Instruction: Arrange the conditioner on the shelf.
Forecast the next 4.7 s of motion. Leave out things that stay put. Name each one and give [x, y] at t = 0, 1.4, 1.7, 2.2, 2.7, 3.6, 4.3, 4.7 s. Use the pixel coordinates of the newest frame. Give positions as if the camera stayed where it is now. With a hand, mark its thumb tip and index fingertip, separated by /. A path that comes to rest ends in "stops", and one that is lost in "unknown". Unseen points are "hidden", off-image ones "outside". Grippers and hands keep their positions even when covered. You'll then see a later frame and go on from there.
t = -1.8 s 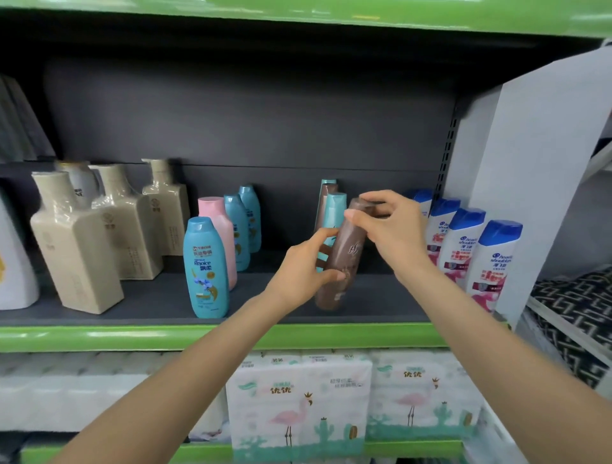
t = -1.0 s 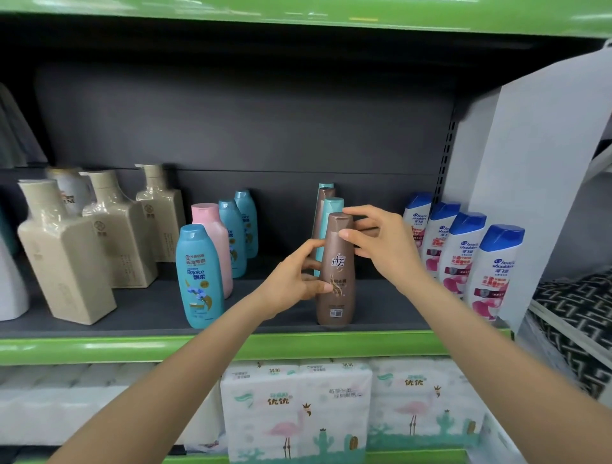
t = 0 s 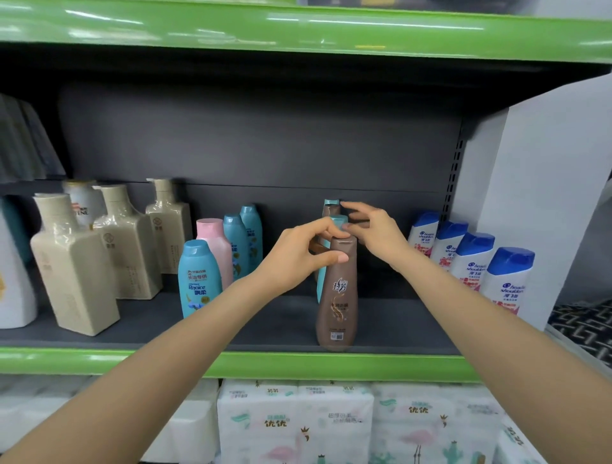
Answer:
teal conditioner bottle: [322, 270] [410, 295] [381, 275] [319, 257] [302, 260] [297, 250] [302, 224] [324, 223]
left hand: [349, 257]/[345, 242] [380, 255]/[378, 225] [368, 266]/[363, 243] [291, 281]/[290, 249] [272, 306]/[282, 247] [265, 297]/[264, 239] [271, 257]/[276, 226] [297, 248]/[300, 232]
right hand: [343, 225]/[341, 202] [439, 219]/[428, 219] [430, 213]/[422, 220] [391, 211]/[379, 211] [375, 223]/[366, 203] [371, 222]/[367, 199] [350, 192]/[353, 172] [353, 192]/[353, 173]

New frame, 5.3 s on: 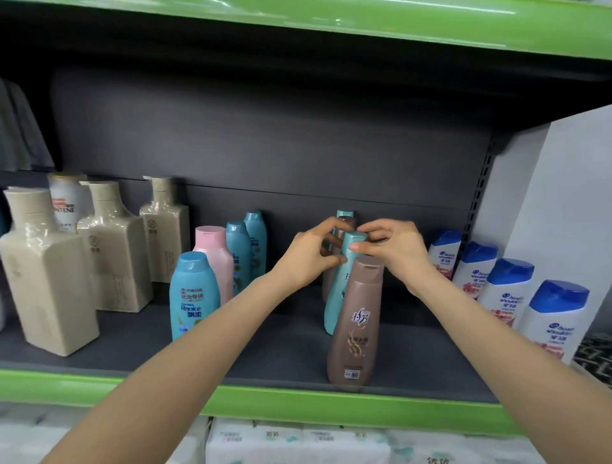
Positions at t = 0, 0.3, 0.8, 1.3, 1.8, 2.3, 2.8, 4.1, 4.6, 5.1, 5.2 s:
brown conditioner bottle: [331, 268] [331, 268] [331, 268] [334, 257] [358, 251] [402, 269] [456, 306] [354, 327] [382, 332] [371, 307] [362, 308]
left hand: [345, 258]/[351, 231] [343, 257]/[349, 231] [347, 253]/[349, 231] [336, 223]/[342, 215] [357, 225]/[357, 230] [360, 229]/[358, 233] [400, 221]/[402, 215] [271, 355]/[285, 302] [307, 375]/[315, 302] [298, 333]/[309, 301] [289, 315]/[309, 303]
right hand: [350, 248]/[356, 229] [359, 247]/[355, 229] [359, 244]/[355, 229] [355, 228]/[354, 215] [355, 229]/[358, 222] [402, 222]/[406, 210] [453, 230]/[455, 218] [463, 308]/[442, 284] [487, 311]/[469, 272] [461, 279]/[441, 255] [451, 273]/[435, 247]

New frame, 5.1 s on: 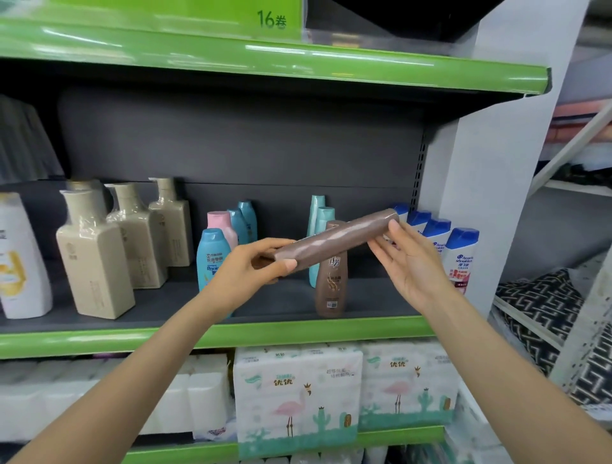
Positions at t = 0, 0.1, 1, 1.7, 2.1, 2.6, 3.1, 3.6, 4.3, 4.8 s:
brown conditioner bottle: [337, 240] [331, 241] [368, 239] [339, 226] [332, 229] [323, 219] stops
teal conditioner bottle: [315, 220] [315, 220] [315, 220] [315, 220] [315, 220] [315, 220] [339, 205] [362, 211] [399, 242] [484, 285]
left hand: [295, 260]/[300, 242] [289, 249]/[300, 244] [312, 207]/[316, 205] [325, 204]/[327, 204] [325, 205]/[326, 206] [319, 198]/[322, 193] [327, 207]/[326, 201] [326, 204]/[325, 197] [406, 216]/[406, 194] [419, 312]/[412, 295]
right hand: [389, 222]/[379, 211] [383, 219]/[375, 206] [381, 193]/[378, 182] [334, 205]/[332, 194] [325, 208]/[323, 198] [331, 197]/[327, 190] [330, 205]/[328, 198] [351, 195]/[350, 187] [412, 205]/[415, 197] [472, 221]/[477, 216]

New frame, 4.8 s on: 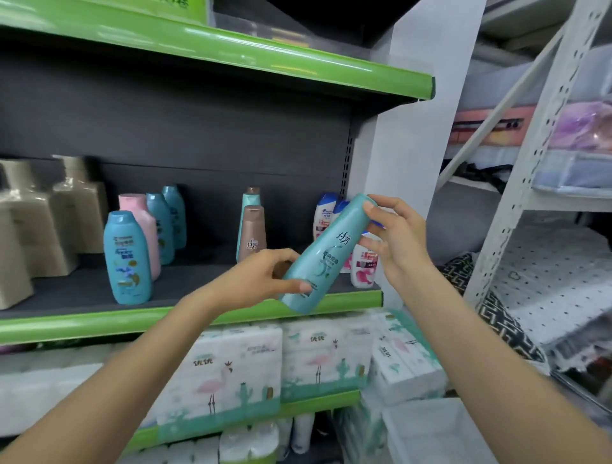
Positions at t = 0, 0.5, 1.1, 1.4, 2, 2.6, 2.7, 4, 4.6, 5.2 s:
teal conditioner bottle: [327, 255] [256, 276] [134, 281] [107, 278] [134, 241] [208, 203] [215, 203] [239, 213] stops
left hand: [313, 287]/[311, 273] [234, 302]/[233, 259] [129, 319]/[137, 259] [112, 323]/[121, 267] [170, 254]/[168, 228] [218, 203]/[210, 194] [222, 203]/[213, 195] [238, 215]/[233, 209] [232, 201]/[230, 200] [152, 192]/[152, 183]
right hand: [361, 206]/[363, 203] [304, 237]/[305, 238] [220, 249]/[225, 228] [203, 240]/[207, 224] [186, 193]/[203, 190] [259, 169]/[255, 165] [259, 181]/[256, 177] [253, 195]/[250, 189] [253, 184]/[249, 179] [182, 199]/[176, 196]

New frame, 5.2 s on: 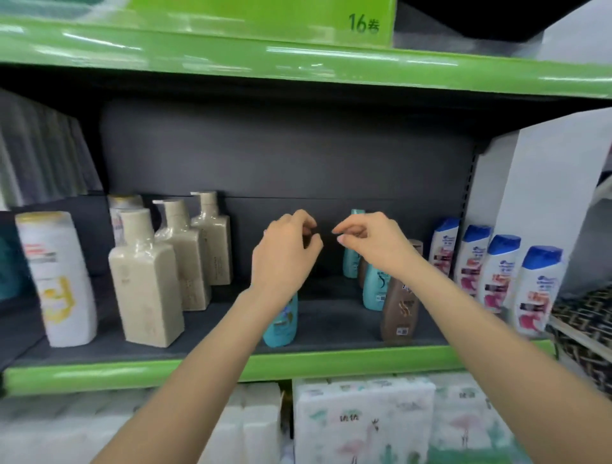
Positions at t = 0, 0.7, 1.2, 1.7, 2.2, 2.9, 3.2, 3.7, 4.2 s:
blue Rejoice bottle: [281, 311] [275, 301] [242, 295] [228, 303] [213, 306] [237, 303] [256, 291] [271, 294] [276, 299]
left hand: [316, 230]/[312, 220] [267, 301]/[266, 272] [219, 330]/[222, 285] [184, 344]/[194, 296] [174, 352]/[180, 301] [203, 341]/[216, 308] [254, 310]/[256, 277] [267, 307]/[264, 279] [272, 307]/[269, 281]
right hand: [338, 236]/[330, 232] [269, 279]/[271, 270] [264, 275]/[263, 277] [255, 291]/[248, 283] [240, 299]/[254, 274] [248, 283]/[263, 255] [256, 268]/[265, 238] [266, 274]/[266, 242] [273, 273]/[275, 244]

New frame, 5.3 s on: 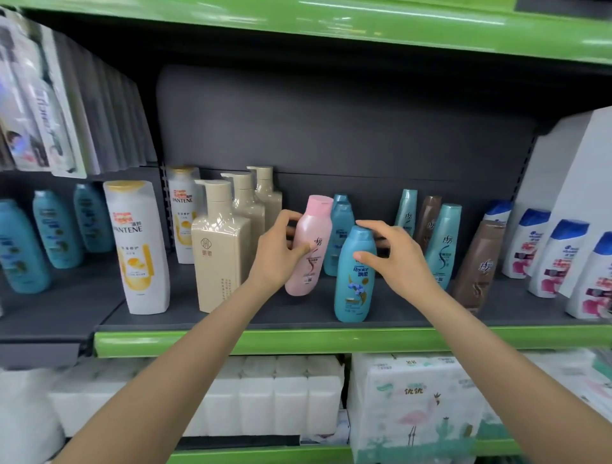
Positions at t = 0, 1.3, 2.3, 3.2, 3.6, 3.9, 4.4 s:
pink bottle: [309, 247] [280, 273] [288, 276] [318, 258] [320, 255] [325, 255] [337, 250]
left hand: [312, 243]/[303, 220] [251, 313]/[255, 255] [264, 309]/[284, 271] [317, 264]/[317, 245] [320, 259]/[309, 240] [323, 259]/[315, 246] [336, 257]/[329, 243]
right hand: [356, 252]/[357, 218] [332, 264]/[332, 238] [326, 238]/[329, 217] [358, 226]/[359, 206] [361, 238]/[355, 225] stops

